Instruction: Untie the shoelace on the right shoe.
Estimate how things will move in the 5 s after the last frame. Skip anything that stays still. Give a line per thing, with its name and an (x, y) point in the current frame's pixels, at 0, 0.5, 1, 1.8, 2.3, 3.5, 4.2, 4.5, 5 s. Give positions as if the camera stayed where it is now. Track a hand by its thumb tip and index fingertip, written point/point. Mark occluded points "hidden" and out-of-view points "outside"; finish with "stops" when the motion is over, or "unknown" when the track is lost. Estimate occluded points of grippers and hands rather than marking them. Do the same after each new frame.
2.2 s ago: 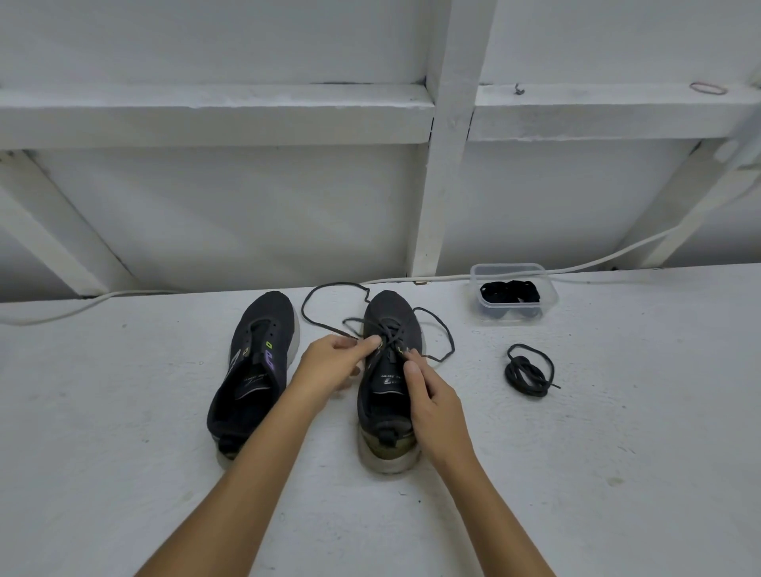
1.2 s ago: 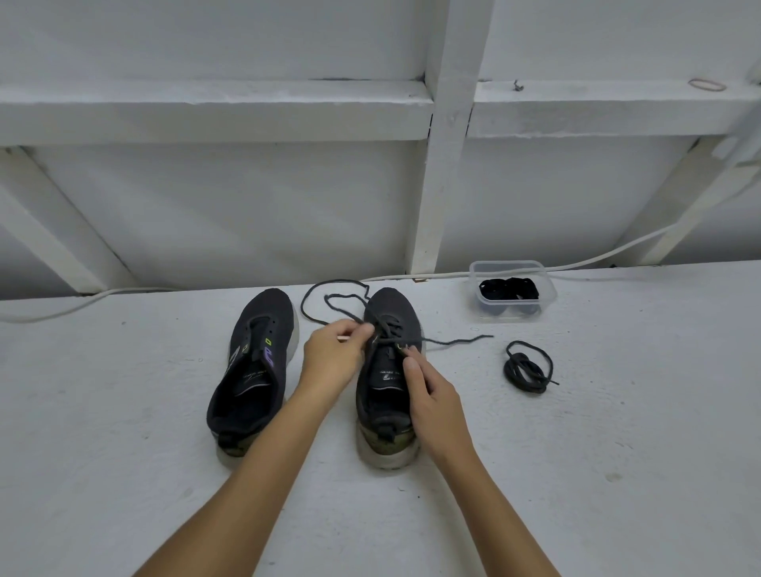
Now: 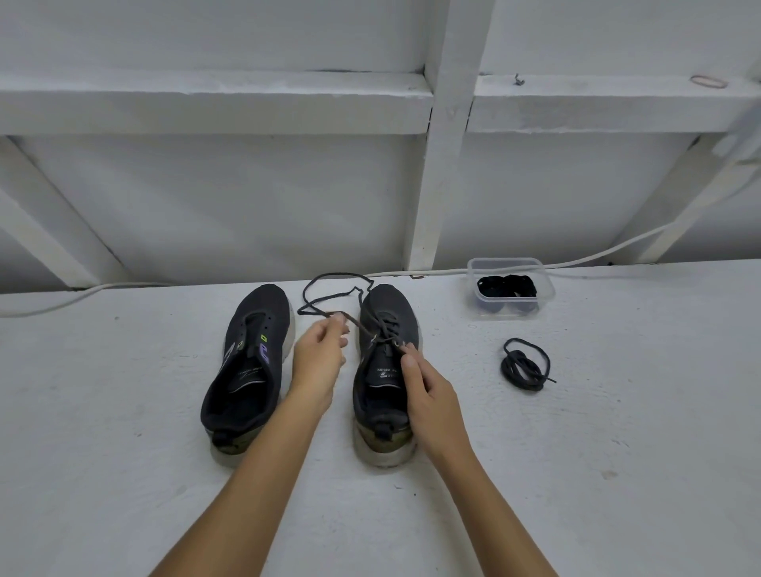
black shoelace: (342, 307) (347, 303) (350, 302) (348, 303) (356, 303) (352, 301) (373, 315) (376, 316) (380, 316)
left hand: (341, 315)/(350, 328) (352, 323)/(358, 337) (359, 321)/(360, 335) (343, 322)/(347, 329) (375, 346)/(374, 333) (365, 344)/(371, 331) stops
right hand: (404, 358)/(394, 343) (404, 358)/(394, 343) (390, 342)/(381, 333) (392, 321)/(384, 325) (395, 338)/(393, 341) (390, 329)/(395, 344) (437, 313)/(428, 316) (399, 328)/(397, 338) (419, 316)/(410, 325)

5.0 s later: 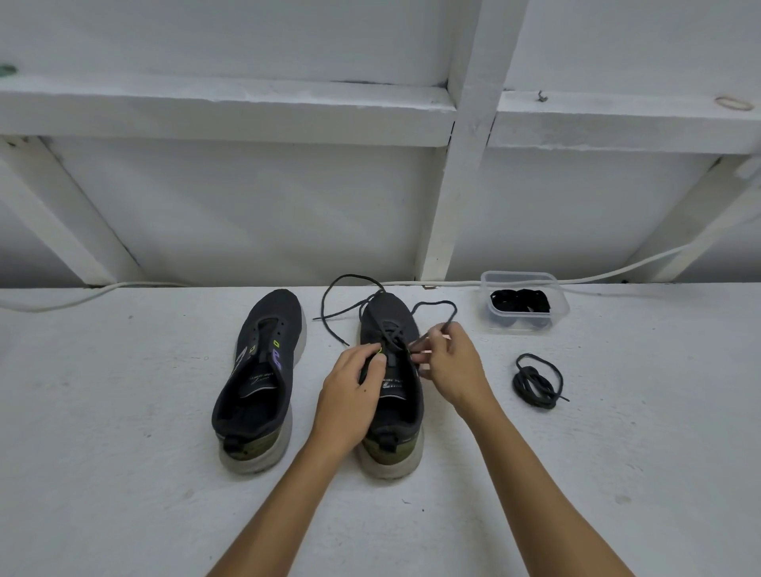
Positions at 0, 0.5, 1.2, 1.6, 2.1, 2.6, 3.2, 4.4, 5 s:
black shoelace: (392, 326) (397, 331) (399, 332) (407, 333) (413, 334) (414, 332) (404, 329) (394, 328) (391, 329)
left hand: (377, 355)/(382, 342) (377, 355)/(382, 343) (377, 354)/(382, 343) (377, 354)/(379, 343) (377, 355)/(382, 342) (379, 354)/(383, 344) (377, 334)/(379, 339) (359, 320)/(361, 327) (357, 325)/(362, 328)
right hand: (432, 328)/(423, 337) (435, 330)/(427, 340) (403, 348)/(399, 352) (404, 347)/(398, 348) (407, 348)/(403, 349) (433, 339)/(424, 344) (402, 357)/(393, 343) stops

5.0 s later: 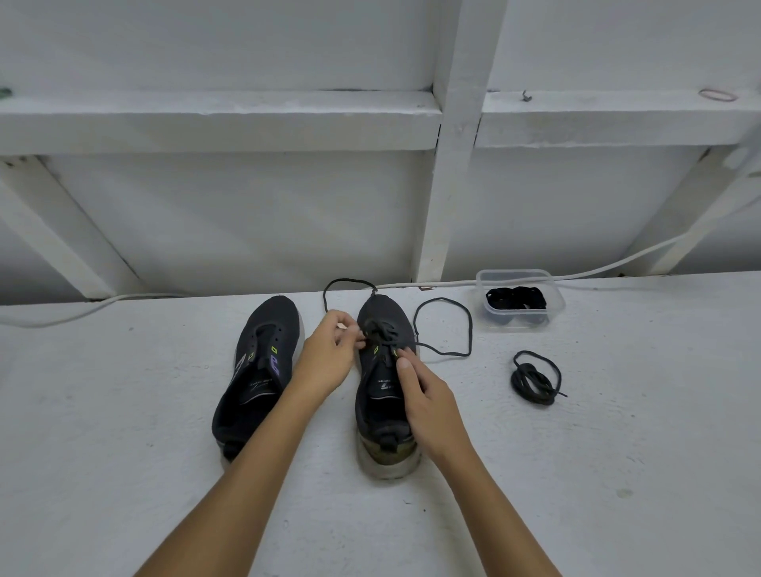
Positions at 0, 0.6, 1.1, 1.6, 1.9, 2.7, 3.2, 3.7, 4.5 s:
black shoelace: (388, 331) (386, 332) (377, 330) (368, 328) (368, 327) (352, 316) (348, 311) stops
left hand: (354, 329)/(359, 331) (376, 335)/(373, 335) (366, 335)/(366, 336) (339, 319)/(342, 322) (372, 334)/(372, 337) (364, 330)/(367, 338) (354, 326)/(360, 336) (350, 326)/(357, 336) (345, 327)/(353, 337)
right hand: (401, 359)/(393, 345) (403, 359)/(384, 352) (400, 360)/(386, 349) (401, 360)/(380, 356) (402, 359)/(381, 355) (401, 360)/(385, 353) (400, 360)/(392, 346) (397, 339)/(388, 337) (376, 339)/(373, 331)

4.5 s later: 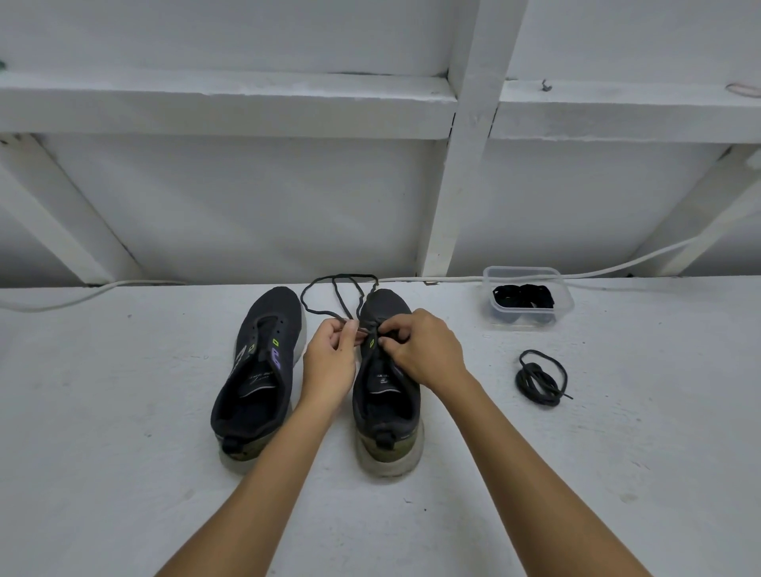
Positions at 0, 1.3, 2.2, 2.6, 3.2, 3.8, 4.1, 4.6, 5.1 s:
black shoelace: (351, 303) (351, 303) (351, 303) (350, 302) (355, 305) (356, 305) (357, 305) (363, 308) (373, 311)
left hand: (349, 321)/(356, 332) (368, 335)/(373, 331) (357, 329)/(367, 329) (358, 323)/(363, 328) (377, 351)/(371, 333) stops
right hand: (379, 334)/(376, 326) (385, 335)/(385, 324) (377, 333)/(378, 340) (382, 334)/(378, 335) (397, 339)/(395, 339) (408, 328)/(407, 335) (400, 339)/(401, 342) (416, 320)/(418, 330) (441, 315)/(435, 321)

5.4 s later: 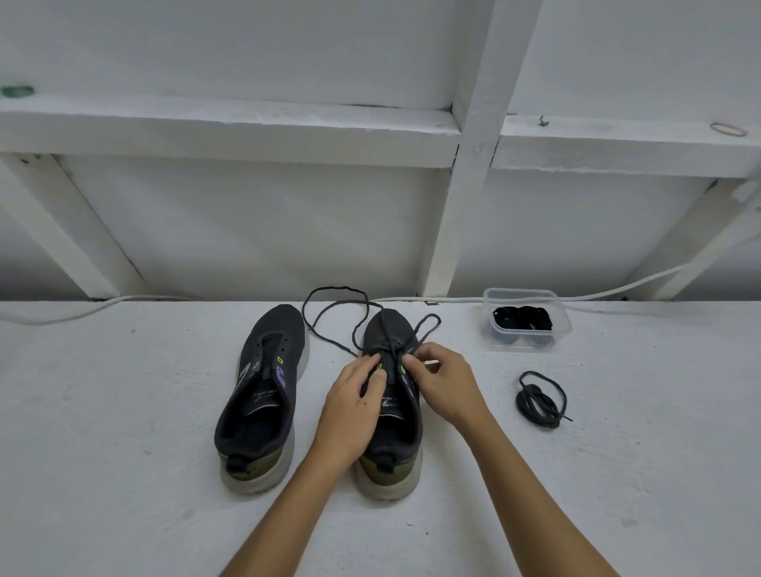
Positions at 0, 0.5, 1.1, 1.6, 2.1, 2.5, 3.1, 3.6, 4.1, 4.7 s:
black shoelace: (378, 331) (390, 339) (401, 342) (413, 344) (427, 341) (434, 342) stops
left hand: (378, 370)/(380, 352) (379, 370)/(381, 352) (378, 371)/(380, 352) (377, 371)/(380, 353) (377, 371)/(380, 353) (378, 371)/(381, 354) (379, 372)/(382, 355) (395, 359)/(403, 354) (396, 354)/(398, 362) (396, 351)/(400, 355)
right hand: (407, 354)/(407, 363) (421, 342)/(420, 352) (417, 350)/(411, 353) (412, 355)/(407, 359) (430, 342)/(424, 347) (422, 346)/(419, 352) (424, 350)/(420, 361) (423, 354)/(416, 365) stops

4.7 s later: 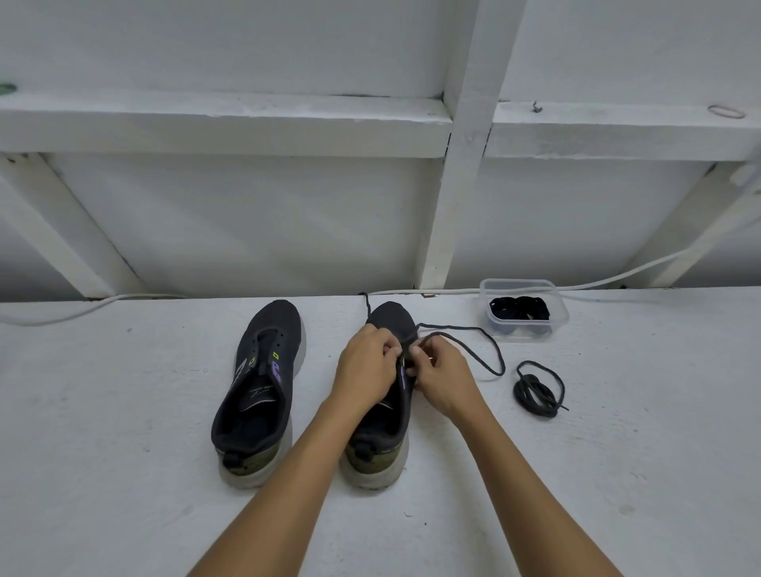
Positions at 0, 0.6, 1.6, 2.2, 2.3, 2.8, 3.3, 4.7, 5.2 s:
black shoelace: (434, 333) (433, 332) (433, 337) (423, 341) (418, 341) (395, 341) (381, 334) (369, 320) (363, 317)
left hand: (392, 344)/(396, 348) (377, 340)/(377, 328) (372, 329)/(368, 330) (350, 319)/(353, 326) (345, 317)/(348, 321) (375, 335)/(374, 334) (379, 337)/(372, 336) (372, 336)/(372, 337) (362, 333)/(367, 336)
right hand: (416, 348)/(411, 357) (384, 384)/(385, 363) (404, 374)/(398, 353) stops

